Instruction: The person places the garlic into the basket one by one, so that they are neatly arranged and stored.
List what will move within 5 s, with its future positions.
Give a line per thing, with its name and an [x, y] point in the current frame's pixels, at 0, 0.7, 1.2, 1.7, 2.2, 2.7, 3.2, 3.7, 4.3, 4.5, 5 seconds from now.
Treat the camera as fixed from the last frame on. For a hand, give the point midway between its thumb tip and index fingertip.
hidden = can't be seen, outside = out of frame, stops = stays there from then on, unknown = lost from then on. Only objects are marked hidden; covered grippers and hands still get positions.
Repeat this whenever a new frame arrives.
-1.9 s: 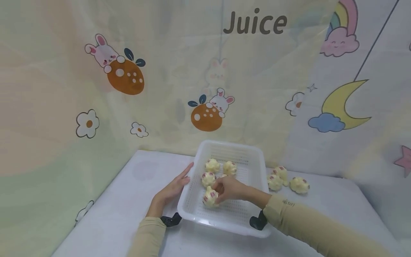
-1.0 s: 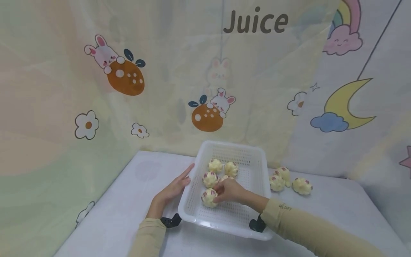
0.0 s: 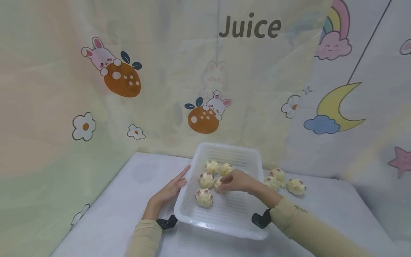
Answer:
right hand: [222, 187] [294, 165] [310, 173] [307, 180] [301, 185] [302, 186] [302, 186] [303, 188] [303, 188] [303, 187] [302, 183]

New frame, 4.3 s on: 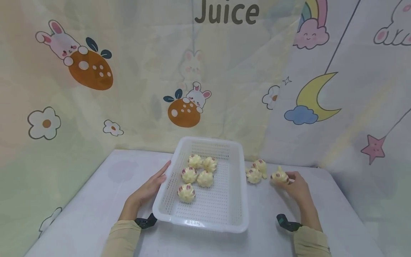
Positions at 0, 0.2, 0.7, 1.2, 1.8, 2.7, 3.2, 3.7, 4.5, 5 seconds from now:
purple-streaked garlic bulb: [279, 177] [279, 176] [278, 172] [274, 166] [262, 163] [233, 171] [219, 178] [212, 186] [211, 194] [211, 196]
right hand: [284, 179] [284, 178] [282, 174] [279, 168] [267, 165] [237, 176] [223, 183] [216, 191] [215, 200] [216, 202]

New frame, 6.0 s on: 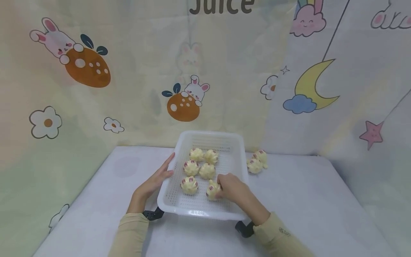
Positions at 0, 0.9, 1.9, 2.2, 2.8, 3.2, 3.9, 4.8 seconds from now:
right hand: [218, 195] [217, 191] [215, 190] [215, 185] [263, 154] [264, 165] [262, 166] [260, 168]

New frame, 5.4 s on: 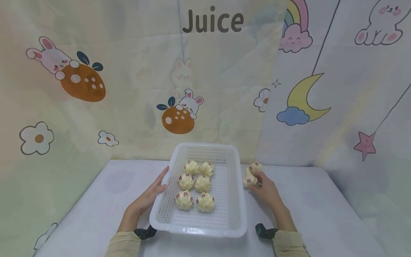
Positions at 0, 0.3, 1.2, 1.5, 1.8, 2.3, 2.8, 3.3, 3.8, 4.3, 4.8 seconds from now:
purple-streaked garlic bulb: [250, 180] [250, 180] [250, 180] [251, 179] [251, 177] [255, 174] [259, 170] [258, 169] [253, 168] [246, 168] [235, 172]
right hand: [254, 180] [253, 180] [255, 179] [255, 178] [256, 177] [260, 174] [263, 169] [262, 169] [257, 169] [250, 170] [240, 173]

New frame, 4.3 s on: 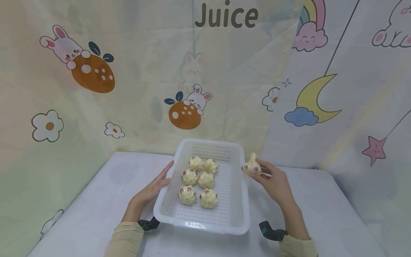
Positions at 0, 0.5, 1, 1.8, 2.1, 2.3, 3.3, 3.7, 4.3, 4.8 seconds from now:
purple-streaked garlic bulb: [252, 167] [241, 170] [230, 175] [210, 190] [205, 196] [199, 201] [195, 209] [195, 210] [195, 211] [190, 210]
right hand: [255, 169] [245, 171] [234, 177] [213, 191] [207, 197] [202, 202] [197, 211] [197, 213] [197, 213] [192, 211]

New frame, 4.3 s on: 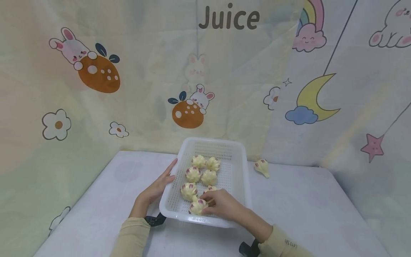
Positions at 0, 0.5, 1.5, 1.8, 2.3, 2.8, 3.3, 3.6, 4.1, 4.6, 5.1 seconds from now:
right hand: [201, 209] [196, 207] [196, 211] [196, 210] [195, 209] [196, 207] [210, 179] [246, 162] [271, 160] [267, 162] [261, 164]

